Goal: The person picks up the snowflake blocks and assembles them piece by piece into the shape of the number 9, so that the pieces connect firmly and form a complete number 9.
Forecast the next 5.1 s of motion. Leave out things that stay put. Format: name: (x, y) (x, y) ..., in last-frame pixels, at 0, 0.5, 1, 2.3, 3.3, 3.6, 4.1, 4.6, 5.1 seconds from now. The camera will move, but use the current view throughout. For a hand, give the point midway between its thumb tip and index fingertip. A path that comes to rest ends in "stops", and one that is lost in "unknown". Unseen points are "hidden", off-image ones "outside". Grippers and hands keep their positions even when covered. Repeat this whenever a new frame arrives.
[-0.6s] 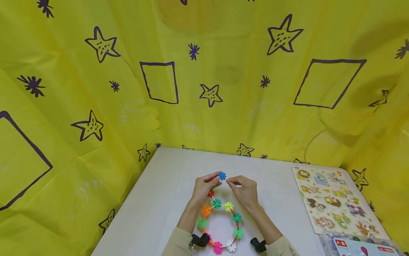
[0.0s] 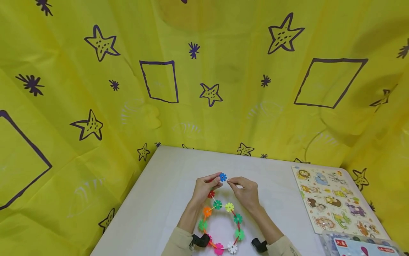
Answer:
colorful snowflake block number 9: (220, 215) (220, 216) (220, 216) (225, 200) (224, 187) (225, 181) (227, 180) (231, 181) (235, 179)
left hand: (223, 176) (224, 177) (226, 177) (214, 206) (207, 183) (205, 179) (208, 165) (218, 160) (225, 157)
right hand: (232, 182) (230, 182) (231, 179) (254, 174) (260, 181) (261, 188) (252, 199) (247, 201) (245, 200)

